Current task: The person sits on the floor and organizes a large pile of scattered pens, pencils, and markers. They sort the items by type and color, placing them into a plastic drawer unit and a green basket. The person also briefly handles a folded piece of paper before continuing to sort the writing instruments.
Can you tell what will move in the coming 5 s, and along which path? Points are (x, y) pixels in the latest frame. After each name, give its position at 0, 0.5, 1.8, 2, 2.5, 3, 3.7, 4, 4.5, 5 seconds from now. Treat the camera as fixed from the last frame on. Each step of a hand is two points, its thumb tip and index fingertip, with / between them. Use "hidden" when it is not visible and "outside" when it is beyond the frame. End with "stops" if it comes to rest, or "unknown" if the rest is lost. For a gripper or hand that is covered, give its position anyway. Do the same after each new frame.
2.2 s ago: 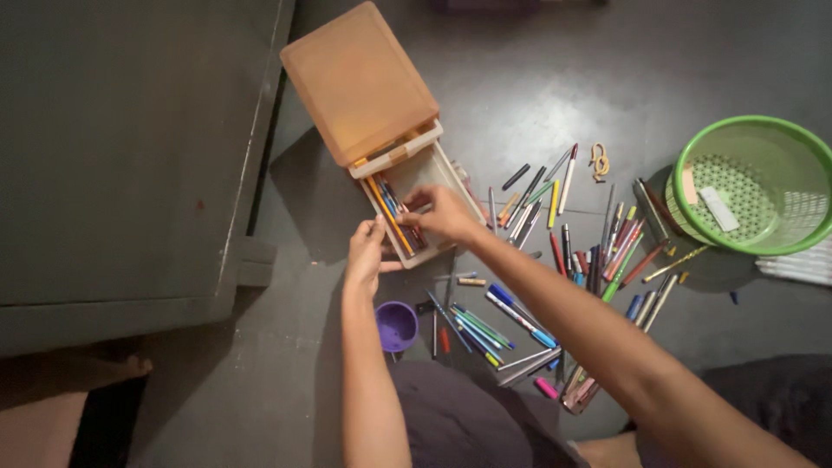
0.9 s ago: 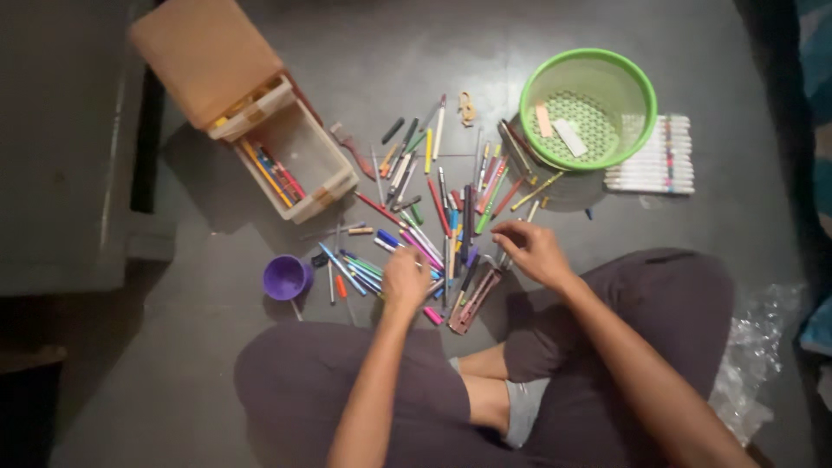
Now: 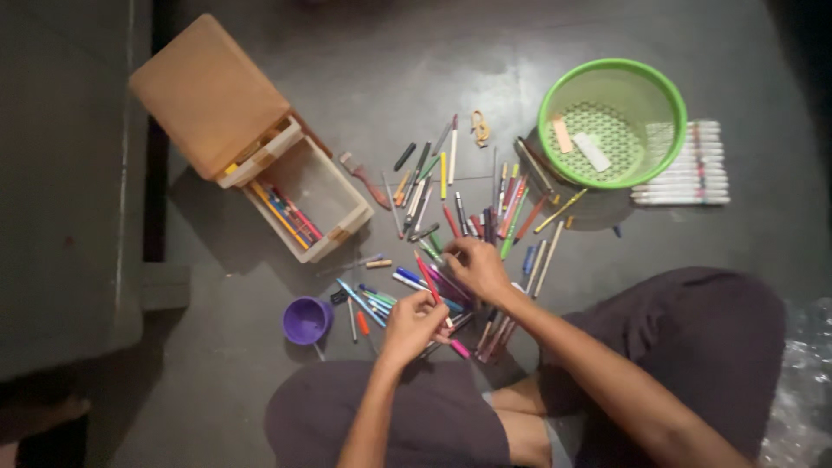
upper plastic drawer with tools: (261, 153) (261, 153) (261, 153) (261, 153) (261, 153) (249, 176) (255, 182) (255, 182) (266, 172) (247, 162)
red pencil: (430, 285) (474, 247) (484, 249) (480, 249) (387, 196) (273, 170) (387, 169) (475, 219) (497, 227) (386, 202)
white and black craft knife: (416, 199) (416, 199) (410, 200) (423, 212) (260, 215) (207, 219) (276, 177) (283, 157) (281, 144) hidden
left hand: (444, 308)/(444, 312) (452, 267)/(435, 253) (407, 220)/(398, 220) (416, 225)/(405, 226) (288, 235)/(284, 227) (226, 235)/(234, 226) (282, 179)/(286, 179) (289, 151)/(288, 158) (292, 218)/(221, 125) (279, 200)/(231, 166)
right hand: (447, 259)/(448, 251) (482, 252)/(474, 251) (487, 257)/(480, 251) (487, 257)/(478, 253) (368, 213)/(372, 215) (298, 163)/(263, 151) (363, 183)/(364, 176) (447, 217)/(446, 212) (478, 228)/(475, 219) (387, 217)/(387, 206)

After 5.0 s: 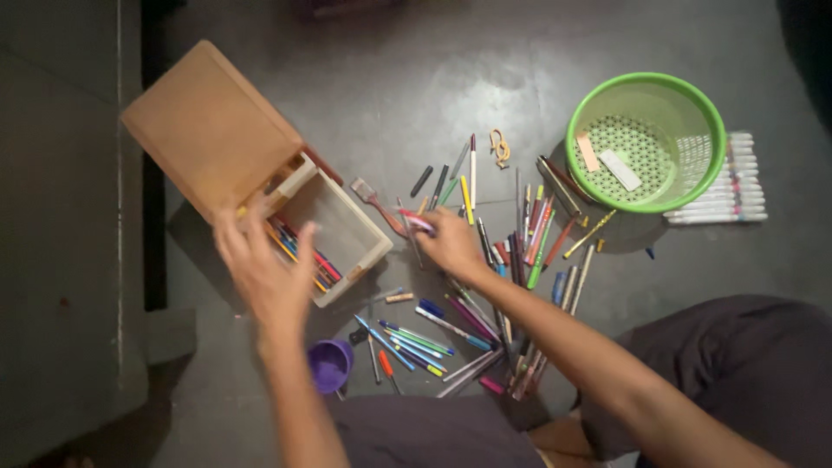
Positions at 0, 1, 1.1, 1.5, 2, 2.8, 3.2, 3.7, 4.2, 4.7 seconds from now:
red pencil: (416, 220) (431, 269) (439, 270) (485, 279) (486, 295) stops
green pencil: (449, 191) (449, 191) (449, 191) (450, 197) (388, 232) (309, 251) (296, 262) (306, 270) (315, 278) (312, 267)
left hand: (313, 231)/(260, 197) (440, 258)/(445, 260) (454, 272)/(448, 272) (482, 304)/(480, 282) (290, 284)/(278, 284) (325, 279)/(318, 277) (325, 290)/(309, 277) (324, 286)/(311, 276) (318, 288)/(311, 282) (264, 289)/(261, 278)
right hand: (418, 235)/(417, 222) (458, 261)/(454, 255) (471, 218)/(459, 208) (473, 221)/(457, 212) (391, 217)/(386, 199) (310, 245)/(306, 222) (295, 254)/(284, 236) (304, 257)/(295, 240) (310, 259)/(307, 252) (524, 248)/(518, 243)

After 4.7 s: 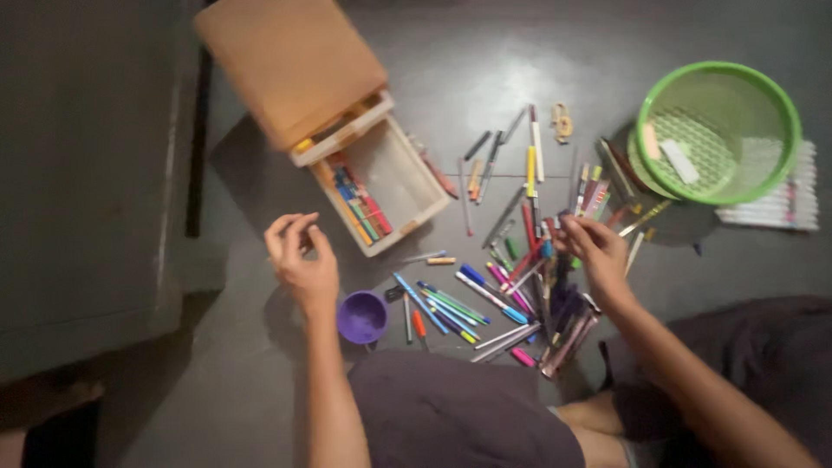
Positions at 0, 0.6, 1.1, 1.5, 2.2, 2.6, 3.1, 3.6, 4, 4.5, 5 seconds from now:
red pencil: (521, 266) (521, 266) (521, 266) (531, 265) (500, 260) (507, 266) (514, 261) (534, 264) (526, 263) (525, 255) (524, 247)
bunch of pens and pencils: hidden hidden hidden hidden (502, 262) (510, 268) (517, 264) (537, 268) (528, 265) (551, 253) (530, 254)
left hand: (313, 228)/(313, 216) (495, 256)/(497, 245) (526, 273)/(511, 257) (526, 274)/(515, 269) (516, 278)/(502, 259) (521, 282)/(513, 266) (531, 267)/(524, 256) (548, 273)/(544, 259) (540, 266)/(535, 253) (547, 264)/(552, 253) (544, 266)/(538, 254)
right hand: (572, 224)/(564, 220) (580, 248)/(573, 238) (577, 251)/(573, 242) (577, 250)/(572, 241) (574, 259)/(572, 252) (568, 264)/(566, 254) (577, 269)/(578, 238) (567, 227)/(575, 237) (568, 241)/(575, 249) (572, 284)/(571, 277) (629, 218)/(630, 210)

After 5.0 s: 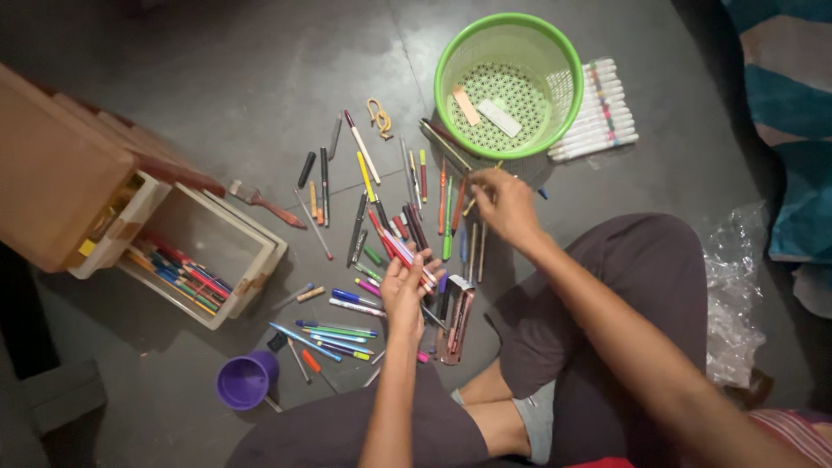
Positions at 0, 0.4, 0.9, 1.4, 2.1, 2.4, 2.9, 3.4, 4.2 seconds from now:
red pencil: (395, 246) (403, 256) (411, 260) (382, 308) (306, 365) (294, 366) (305, 359) (322, 343) (315, 348)
bunch of pens and pencils: (403, 251) (410, 258) (418, 263) (390, 310) (313, 359) (301, 362) (312, 358) (328, 343) (321, 342)
long pink pencil packet: (455, 321) (455, 321) (455, 321) (450, 324) (487, 301) (475, 297) stops
left hand: (418, 260)/(414, 246) (422, 259)/(418, 245) (429, 266)/(425, 253) (398, 311)/(396, 298) (322, 363)/(317, 340) (314, 365)/(308, 343) (324, 363)/(319, 339) (341, 352)/(339, 332) (325, 348)/(325, 327)
right hand: (477, 187)/(477, 177) (533, 173)/(528, 150) (532, 191)/(527, 173) (459, 285)/(452, 270) (454, 266)/(445, 249) (423, 315)/(419, 302) (410, 349)/(398, 341) (399, 320)/(398, 318) (412, 348)/(399, 336)

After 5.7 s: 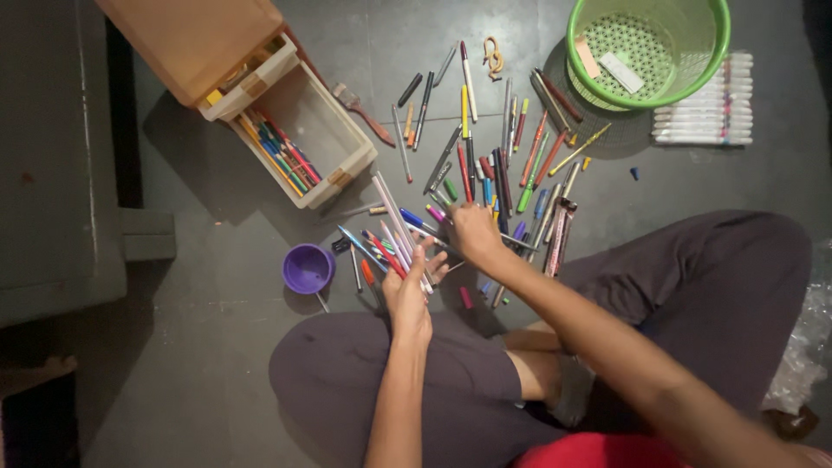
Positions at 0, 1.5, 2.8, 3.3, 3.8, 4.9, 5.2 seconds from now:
red pencil: (391, 259) (450, 268) (415, 295) (315, 338) (405, 283) (330, 286) hidden
bunch of pens and pencils: (400, 244) (464, 249) (421, 280) (316, 308) (402, 262) (333, 278) (340, 269)
light blue pen: hidden hidden hidden (381, 252) hidden (387, 234) (343, 272)
left hand: (417, 250)/(417, 236) (481, 264)/(480, 250) (434, 284)/(440, 276) (342, 312)/(348, 301) (422, 272)/(433, 262) (337, 276)/(348, 264) (339, 277)/(355, 262)
right hand: (448, 226)/(454, 218) (493, 236)/(475, 237) (444, 288)/(431, 274) (349, 312)/(348, 306) (422, 275)/(427, 268) (395, 247)/(406, 242) (367, 287)/(365, 274)

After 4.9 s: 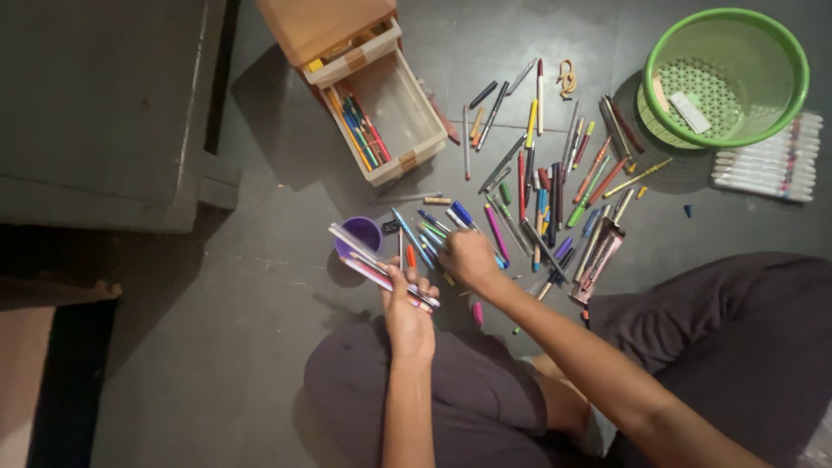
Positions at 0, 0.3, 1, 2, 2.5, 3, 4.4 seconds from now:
green plastic basket: (723, 79) (723, 79) (723, 79) (723, 79) (720, 125) (786, 184) (767, 194)
red pencil: (380, 277) hidden hidden (537, 291) (380, 294) (360, 293) (382, 310)
bunch of pens and pencils: (383, 269) (391, 262) (401, 268) (551, 295) (390, 290) (367, 288) (388, 298)
light blue pen: (435, 238) (401, 264) (403, 268) (562, 317) (401, 293) (377, 288) (396, 304)
left hand: (390, 268)/(399, 259) (390, 269)/(405, 259) (373, 273)/(415, 270) (562, 304)/(565, 309) (394, 283)/(406, 283) (372, 277)/(383, 277) (423, 276)/(421, 303)
right hand: (441, 252)/(451, 250) (422, 283)/(420, 271) (443, 269)/(453, 258) (593, 262)/(578, 241) (684, 193)/(682, 189) (732, 243)/(759, 233) (450, 271)/(410, 284)

